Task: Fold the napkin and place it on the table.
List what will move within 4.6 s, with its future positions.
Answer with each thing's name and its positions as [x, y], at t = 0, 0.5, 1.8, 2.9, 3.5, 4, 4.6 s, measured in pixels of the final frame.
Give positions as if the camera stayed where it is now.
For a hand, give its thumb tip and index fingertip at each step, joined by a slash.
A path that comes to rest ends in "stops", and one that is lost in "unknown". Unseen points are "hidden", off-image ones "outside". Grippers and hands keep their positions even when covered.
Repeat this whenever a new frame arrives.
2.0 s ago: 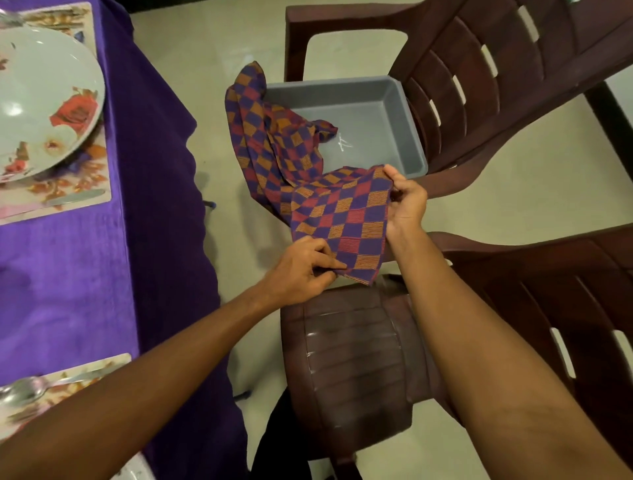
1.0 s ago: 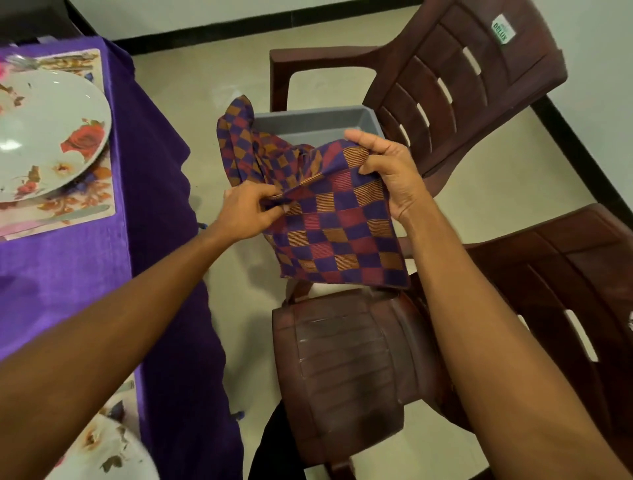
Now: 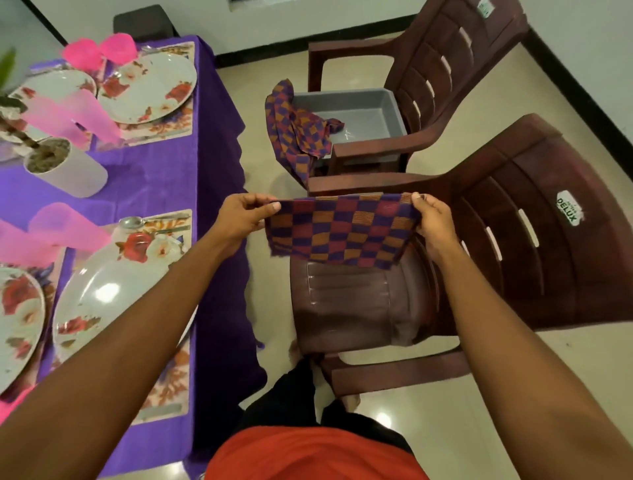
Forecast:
purple and orange checkered napkin: [341, 229] [328, 257] [294, 257] [286, 271] [287, 258] [281, 273] [292, 273]
left hand: [277, 208]/[278, 205] [288, 233]/[289, 231] [251, 218]/[256, 216] [285, 245]/[287, 242] [287, 249]/[290, 241] [280, 241]/[285, 237] [275, 253]/[283, 256]
right hand: [412, 199]/[401, 205] [398, 246]/[398, 246] [376, 262]/[379, 249] [293, 251]/[294, 246] [296, 250]/[294, 242] [303, 251]/[300, 238] [326, 247]/[344, 232]

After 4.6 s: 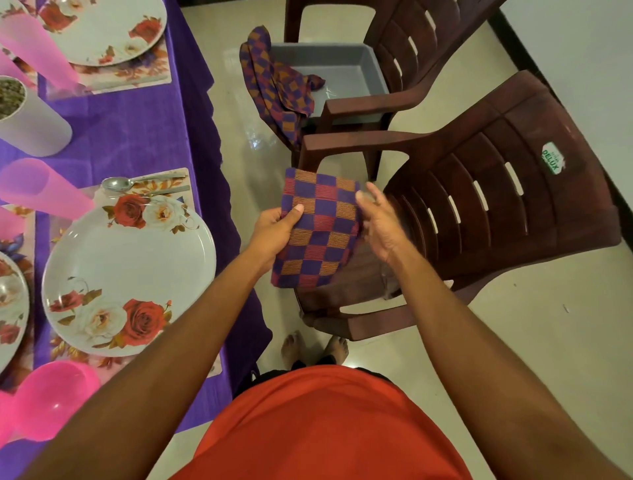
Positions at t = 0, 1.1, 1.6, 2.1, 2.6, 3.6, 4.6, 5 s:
purple and orange checkered napkin: [316, 228] [322, 242] [335, 253] [342, 248] [335, 211] [145, 139] [131, 147] [131, 147]
left hand: [301, 207]/[306, 211] [294, 233]/[293, 227] [324, 218]/[326, 216] [315, 213]/[315, 211] [297, 188]/[296, 188] [128, 148]/[119, 137] [205, 129]/[210, 125] [280, 125]/[282, 128]
right hand: [352, 198]/[362, 185] [346, 238]/[343, 229] [325, 230]/[324, 233] [341, 234]/[341, 226] [354, 221]/[373, 185] [160, 143]/[157, 123] [268, 124]/[266, 126] [322, 93]/[322, 94]

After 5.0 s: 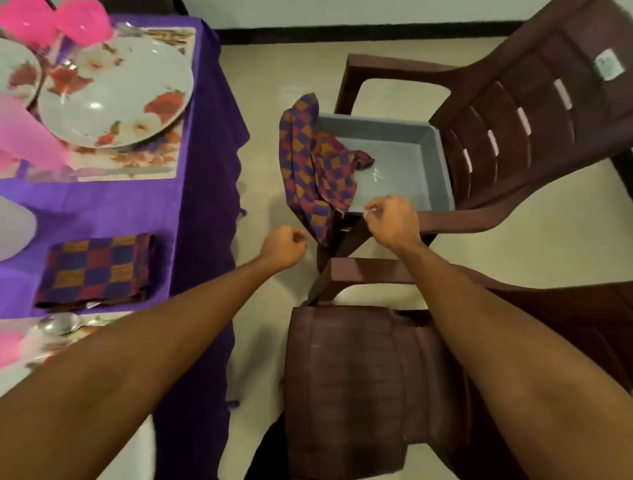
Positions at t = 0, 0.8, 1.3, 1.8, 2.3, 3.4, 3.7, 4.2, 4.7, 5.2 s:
purple and orange checkered napkin: [335, 171] [337, 168] [350, 167] [307, 228] [307, 283] [263, 366] [295, 371] [343, 327] [384, 370] [394, 381]
left hand: [302, 241]/[306, 242] [346, 201]/[349, 200] [341, 144]/[348, 129] [282, 201]/[305, 222] [288, 259]/[290, 256] [287, 347]/[289, 332] [257, 321]/[253, 329] [299, 312]/[273, 274] [373, 426]/[344, 377] [376, 410]/[352, 368]
right hand: [365, 213]/[365, 212] [375, 196]/[374, 206] [369, 187]/[392, 168] [353, 219]/[341, 212] [325, 311]/[319, 298] [330, 356]/[319, 357] [348, 416]/[335, 406] [412, 400]/[400, 407] [391, 367]/[397, 324] [408, 366]/[397, 351]

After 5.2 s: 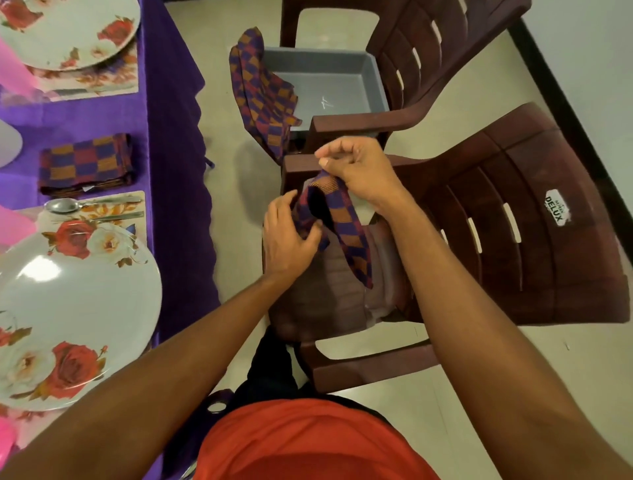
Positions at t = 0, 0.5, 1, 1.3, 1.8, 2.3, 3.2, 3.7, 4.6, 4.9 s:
purple and orange checkered napkin: [334, 218] [329, 230] [323, 246] [328, 249] [330, 238] [320, 243] [298, 242] [317, 243] [299, 249] [295, 254]
left hand: [316, 222]/[297, 196] [278, 229]/[288, 215] [270, 260]/[287, 255] [265, 253]/[280, 249] [270, 207]/[276, 207] [316, 226]/[319, 221] [291, 219]/[289, 204] [289, 232]/[292, 229] [277, 238]/[277, 227] [294, 226]/[295, 223]
right hand: [324, 162]/[317, 155] [345, 193]/[340, 179] [359, 211]/[353, 201] [385, 220]/[391, 219] [401, 221]/[403, 225] [324, 225]/[326, 220] [317, 229]/[314, 214] [344, 210]/[357, 198] [328, 243]/[325, 239] [295, 237]/[292, 237]

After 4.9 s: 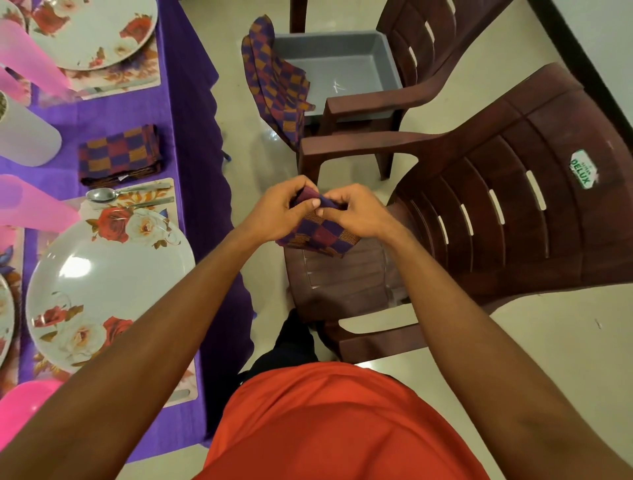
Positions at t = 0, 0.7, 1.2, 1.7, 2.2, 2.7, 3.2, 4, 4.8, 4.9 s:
purple and orange checkered napkin: [318, 228] [305, 178] [177, 90] [126, 109] [125, 107] [114, 107] stops
purple and orange checkered napkin: [276, 84] [276, 84] [276, 84] [276, 84] [276, 84] [276, 84] [279, 86] [294, 81] [316, 116] [312, 135]
left hand: [317, 199]/[317, 197] [282, 177]/[282, 154] [146, 91]/[146, 67] [106, 113]/[98, 98] [103, 99]/[91, 80] [253, 105]/[254, 98] [275, 102]/[267, 105] [288, 50]/[286, 50] [265, 132]/[257, 127] [271, 136]/[258, 118]
right hand: [318, 211]/[315, 212] [340, 162]/[333, 158] [195, 98]/[189, 76] [133, 103]/[133, 88] [136, 91]/[140, 80] [314, 87]/[318, 94] [329, 92]/[334, 107] [333, 63]/[327, 88] [312, 63]/[311, 64] [304, 76]/[302, 78]

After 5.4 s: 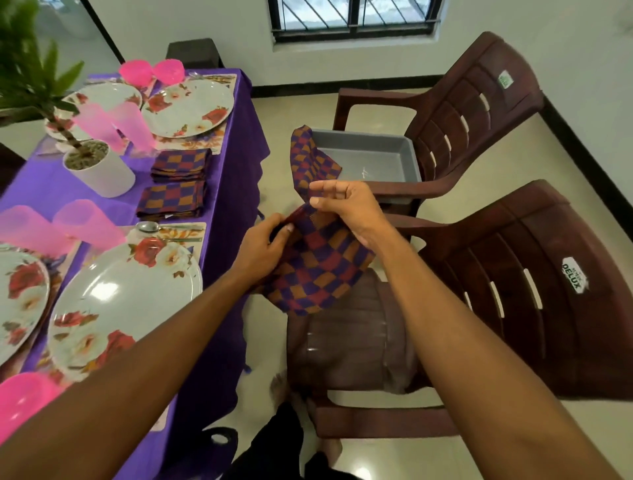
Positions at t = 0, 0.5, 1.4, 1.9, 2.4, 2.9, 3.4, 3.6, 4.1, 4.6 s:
purple and orange checkered napkin: [316, 259] [301, 277] [327, 263] [314, 271] [299, 274] [294, 273] [301, 281] [300, 278] [315, 286] [298, 275]
left hand: [289, 225]/[290, 232] [297, 250]/[300, 256] [263, 236]/[275, 240] [278, 252]/[286, 263] [297, 267]/[310, 282] [292, 269]/[308, 275] [298, 268]/[307, 268] [280, 264]/[260, 233] [306, 267]/[312, 266] [291, 254]/[298, 255]
right hand: [312, 204]/[312, 188] [324, 241]/[317, 231] [380, 240]/[385, 241] [345, 266]/[349, 267] [305, 276]/[304, 270] [295, 277]/[296, 267] [318, 283]/[312, 266] [328, 274]/[316, 262] [344, 283]/[357, 244] [350, 279]/[353, 255]

